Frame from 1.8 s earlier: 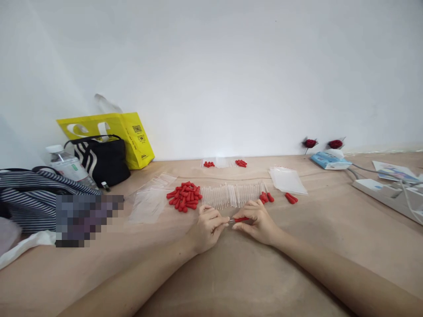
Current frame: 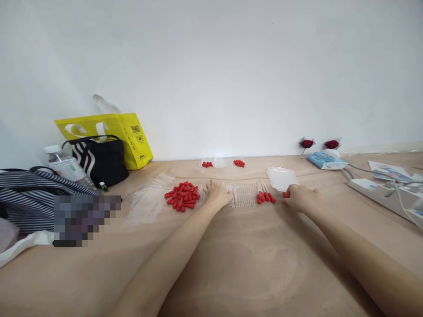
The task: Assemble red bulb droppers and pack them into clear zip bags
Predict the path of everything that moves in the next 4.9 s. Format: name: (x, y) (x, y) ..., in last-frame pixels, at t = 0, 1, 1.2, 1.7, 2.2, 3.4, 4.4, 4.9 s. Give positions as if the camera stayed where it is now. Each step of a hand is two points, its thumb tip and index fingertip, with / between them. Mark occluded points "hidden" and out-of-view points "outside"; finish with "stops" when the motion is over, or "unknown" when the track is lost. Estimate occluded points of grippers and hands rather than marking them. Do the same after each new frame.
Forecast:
red rubber bulb: (286, 194) (277, 186) (257, 191) (236, 214) (236, 216) (240, 219) stops
clear dropper tube: hidden (223, 186) (224, 202) (224, 214) (226, 216) stops
left hand: (232, 193)/(224, 192) (224, 187)/(224, 192) (217, 205)/(222, 207) (215, 214)/(221, 217) (218, 217)/(225, 217) (221, 222)/(228, 221) (222, 221)/(225, 220) (221, 219)/(223, 223)
right hand: (286, 199)/(289, 199) (279, 190)/(276, 190) (257, 196)/(254, 195) (236, 218)/(233, 217) (235, 219)/(232, 220) (235, 223)/(233, 224) (239, 220)/(236, 215) (238, 220)/(238, 221)

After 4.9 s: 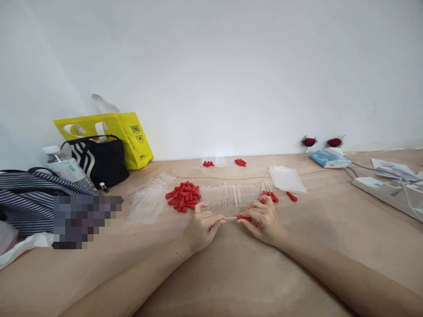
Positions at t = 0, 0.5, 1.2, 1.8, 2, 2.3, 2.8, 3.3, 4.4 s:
red rubber bulb: (243, 217) (239, 220) (280, 192) (281, 199) stops
clear dropper tube: (230, 219) (229, 219) (273, 185) stops
red rubber bulb: (291, 196) (291, 196) (290, 195) (289, 194) (291, 193) (284, 189) (243, 208) (237, 215) (241, 221)
clear dropper tube: hidden hidden hidden hidden hidden hidden (228, 209) (225, 215) (229, 220)
left hand: (224, 220)/(225, 224) (224, 219)/(228, 219) (220, 219)/(223, 202) (235, 195)/(228, 195) (240, 193)/(228, 191) (236, 192)/(227, 189) (219, 208)/(224, 210) (216, 215)/(224, 216) (223, 221)/(231, 223)
right hand: (240, 220)/(240, 221) (238, 220)/(234, 218) (275, 188)/(278, 193) (289, 197)/(298, 203) (291, 196)/(298, 200) (283, 190)/(288, 195) (244, 211)/(241, 209) (236, 219)/(233, 219) (235, 224)/(234, 224)

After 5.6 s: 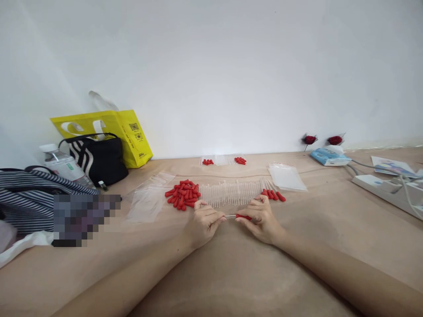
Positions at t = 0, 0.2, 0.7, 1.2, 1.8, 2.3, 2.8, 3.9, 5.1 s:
red rubber bulb: (243, 217) (243, 217) (241, 213) (260, 195) (278, 192) (271, 190) (259, 194) (264, 195) (285, 214)
clear dropper tube: (229, 217) (229, 217) (229, 214) (247, 191) (271, 185) (261, 188) (251, 190) (249, 191) (267, 239)
red rubber bulb: hidden hidden hidden hidden hidden hidden (191, 192) (222, 216) (220, 216)
left hand: (224, 217)/(226, 221) (223, 217)/(226, 222) (223, 216)/(225, 220) (220, 216)/(217, 195) (213, 213)/(214, 211) (197, 191)/(192, 191) (196, 190)/(195, 192) (223, 220)/(224, 220) (220, 218)/(226, 216)
right hand: (238, 219)/(237, 220) (237, 219)/(236, 220) (237, 216)/(233, 215) (256, 196)/(252, 193) (277, 189)/(278, 193) (263, 189)/(267, 192) (252, 192)/(250, 189) (269, 194)/(267, 196) (279, 232)/(281, 230)

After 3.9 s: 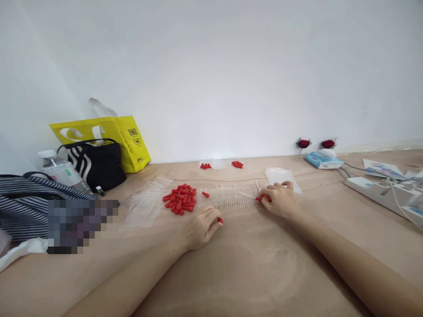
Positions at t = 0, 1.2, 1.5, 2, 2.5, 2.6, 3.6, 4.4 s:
red rubber bulb: (261, 198) (280, 217) (270, 218) (274, 189) (264, 193) hidden hidden (256, 197)
clear dropper tube: (247, 195) (263, 242) (253, 225) (263, 189) (259, 186) hidden hidden (256, 187)
clear dropper tube: hidden hidden hidden hidden hidden hidden (253, 193) (227, 213)
left hand: (221, 223)/(222, 224) (218, 222)/(224, 220) (219, 223)/(225, 223) (215, 221)/(226, 214) (218, 221)/(223, 220) (219, 221)/(223, 220) (218, 219)/(222, 218) (217, 216)/(220, 215)
right hand: (266, 197)/(264, 200) (275, 235)/(277, 233) (277, 238)/(267, 222) (268, 193)/(271, 198) (261, 187)/(266, 192) (259, 188)/(262, 191) (255, 193)/(258, 193) (238, 216)/(236, 218)

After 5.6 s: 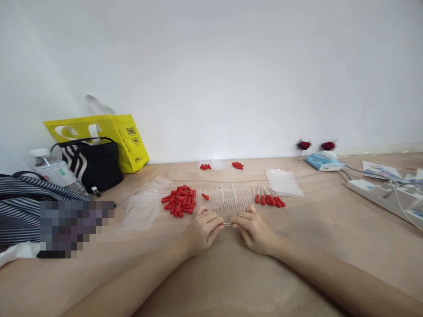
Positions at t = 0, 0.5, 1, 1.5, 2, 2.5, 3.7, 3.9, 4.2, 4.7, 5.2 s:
red rubber bulb: (219, 225) (219, 222) (221, 217) (269, 189) (268, 198) hidden (269, 197) stops
clear dropper tube: (228, 225) (231, 222) (235, 213) (268, 175) (262, 188) hidden (263, 188) stops
red rubber bulb: (206, 196) (206, 196) (206, 196) (206, 196) (206, 196) (206, 196) (215, 225) (217, 220) (218, 219) (216, 224) (220, 230)
clear dropper tube: hidden hidden hidden hidden hidden hidden (231, 221) (230, 220) (230, 218) (227, 225) (228, 230)
left hand: (222, 224)/(224, 230) (219, 224)/(222, 225) (225, 219)/(226, 219) (221, 220)/(222, 218) (209, 211)/(210, 212) (206, 197)/(210, 198) (217, 225)/(221, 226) (217, 222)/(220, 222) (219, 222)/(224, 223) (220, 224)/(221, 229) (223, 231)/(223, 236)
right hand: (237, 224)/(230, 229) (239, 222)/(234, 225) (233, 218)/(229, 215) (264, 178)/(264, 183) (263, 187)/(267, 186) (255, 190)/(258, 196) (239, 223)/(235, 224) (238, 223)/(231, 223) (238, 223)/(230, 222) (236, 228)/(230, 228) (237, 231)/(231, 233)

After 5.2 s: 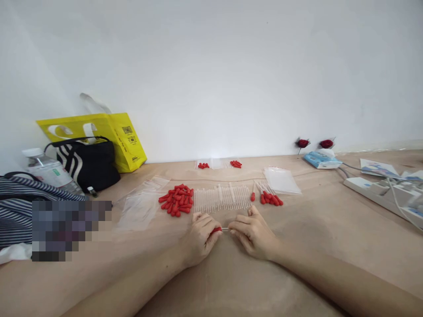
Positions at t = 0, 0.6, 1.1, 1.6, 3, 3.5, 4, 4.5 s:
red rubber bulb: (217, 230) (219, 229) (222, 223) (258, 196) hidden hidden hidden hidden
clear dropper tube: (226, 229) (227, 229) (228, 214) (256, 183) hidden hidden hidden hidden
red rubber bulb: hidden hidden hidden hidden hidden (189, 191) (211, 230) (215, 233)
left hand: (221, 231)/(221, 235) (221, 230)/(223, 233) (221, 224)/(224, 229) (218, 225)/(220, 228) (195, 204)/(191, 208) (194, 192)/(186, 197) (206, 232)/(204, 232) (218, 237)/(219, 237)
right hand: (234, 230)/(229, 233) (231, 229)/(227, 231) (230, 206)/(229, 212) (254, 186)/(255, 182) (254, 191)/(253, 192) (247, 210)/(248, 212) (243, 186)/(242, 188) (229, 183)/(233, 186)

